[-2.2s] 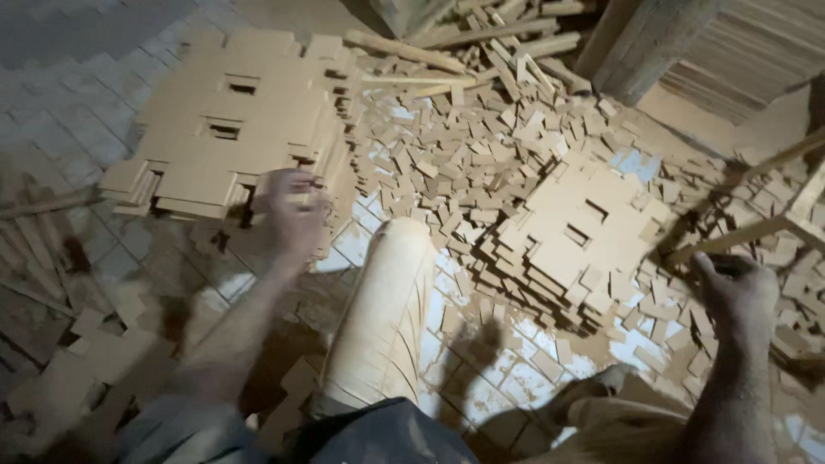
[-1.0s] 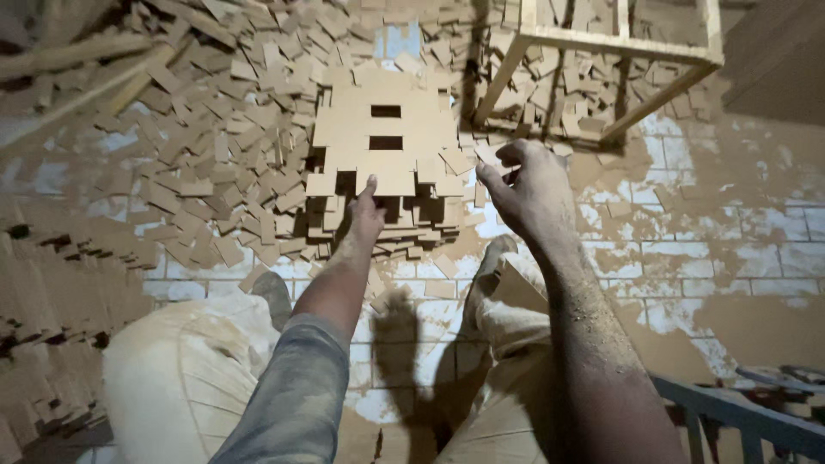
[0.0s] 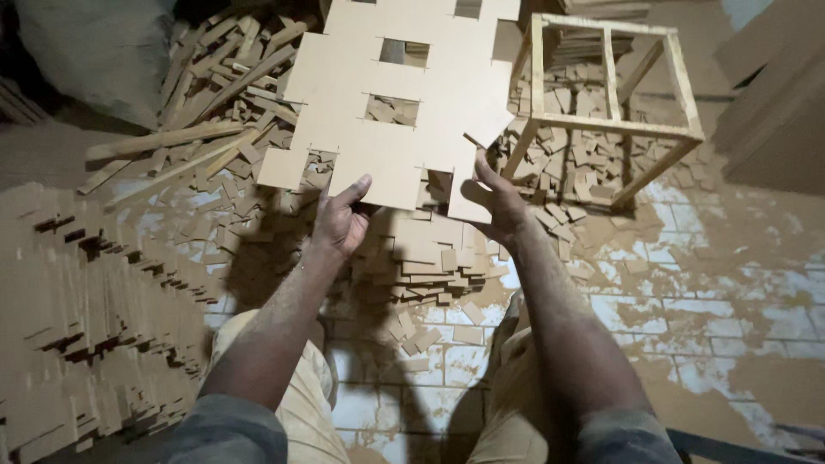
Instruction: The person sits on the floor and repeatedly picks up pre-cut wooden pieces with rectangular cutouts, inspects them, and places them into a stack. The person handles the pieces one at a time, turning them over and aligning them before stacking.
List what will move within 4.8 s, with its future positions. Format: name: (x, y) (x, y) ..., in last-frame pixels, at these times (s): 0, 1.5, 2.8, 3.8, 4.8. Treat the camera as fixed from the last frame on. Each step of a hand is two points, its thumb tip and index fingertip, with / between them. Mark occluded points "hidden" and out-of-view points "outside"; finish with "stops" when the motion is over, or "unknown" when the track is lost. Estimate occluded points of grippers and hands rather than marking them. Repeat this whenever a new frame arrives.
notched wooden panel with rectangular cutouts: (397, 84) outside hidden hidden hidden
left hand: (365, 179)/(363, 160) outside (416, 273)/(403, 267) (411, 242)/(379, 248) (440, 260)/(394, 249)
right hand: (486, 161)/(463, 169) (425, 206)/(451, 156) (450, 248)/(466, 190) (474, 234)/(492, 182) (472, 235)/(491, 185)

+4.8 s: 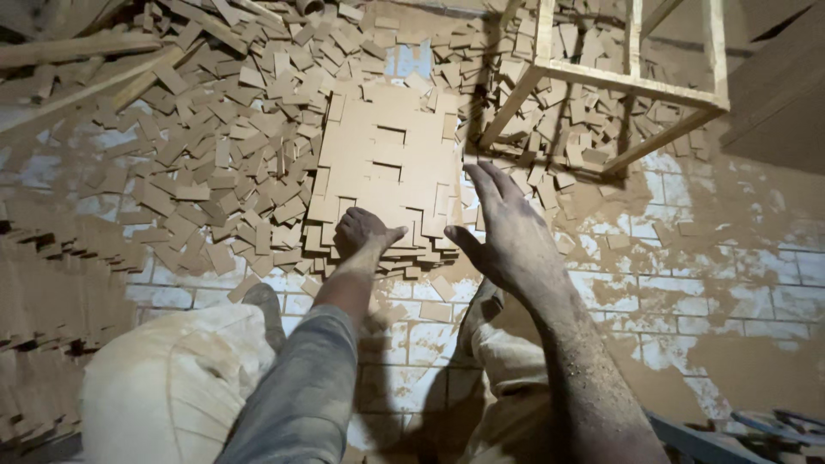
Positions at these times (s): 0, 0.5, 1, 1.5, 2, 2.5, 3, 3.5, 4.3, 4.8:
notched wooden panel with rectangular cutouts: (388, 156) (379, 168) (363, 174) (363, 57) (314, 64) (283, 46) (372, 102) (452, 212) (427, 222) (363, 133)
left hand: (406, 231)/(352, 215) (394, 249)/(337, 227) (360, 224)/(360, 220) (337, 171)/(334, 143) (315, 179)/(312, 152) (293, 179)/(278, 138) (330, 244)/(338, 220) (346, 287)/(366, 260) (370, 297)/(373, 281) (311, 240)/(317, 216)
right hand: (447, 231)/(477, 163) (451, 229)/(480, 162) (455, 217)/(483, 173) (424, 182)/(426, 196) (402, 177)/(411, 178) (467, 146)/(471, 142) (553, 114)/(517, 122) (599, 145)/(570, 150) (401, 199)/(412, 142) (478, 133)/(546, 88)

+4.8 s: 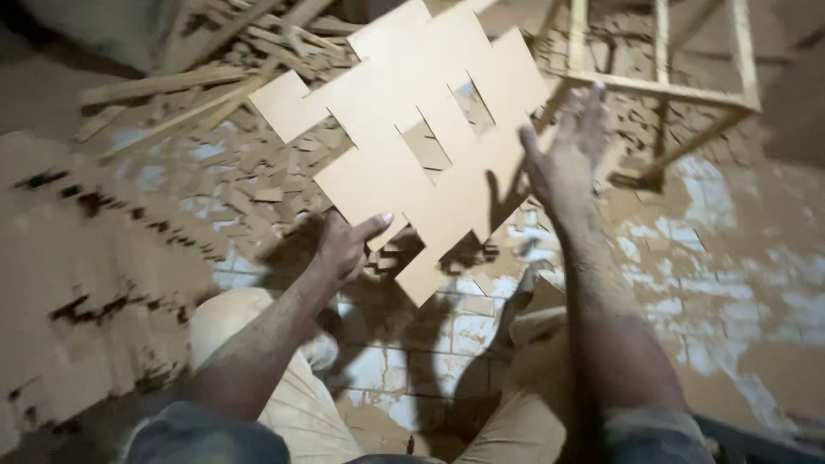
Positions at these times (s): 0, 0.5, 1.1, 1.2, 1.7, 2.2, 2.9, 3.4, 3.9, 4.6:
notched wooden panel with rectangular cutouts: (429, 133) outside outside stops
notched wooden panel with rectangular cutouts: (431, 162) (431, 162) (431, 162) (431, 162) (431, 162) (433, 161) (383, 83) (370, 55) (443, 120) (504, 190)
left hand: (388, 217)/(391, 200) (56, 292)/(56, 267) (56, 348)/outside (193, 294)/(169, 286) (444, 271)/(428, 266) (423, 201)/(409, 217) (381, 188)/(377, 172) (381, 198)/(376, 189) (399, 254)/(402, 245) (414, 276)/(438, 235)
right hand: (521, 133)/(579, 93) (510, 137)/(544, 119) (488, 167)/(521, 137) (486, 172)/(514, 146) (491, 189)/(517, 159) (523, 197)/(557, 164) (512, 147)/(510, 149) (467, 161)/(470, 162) (586, 101)/(575, 120) (644, 96)/(598, 117)

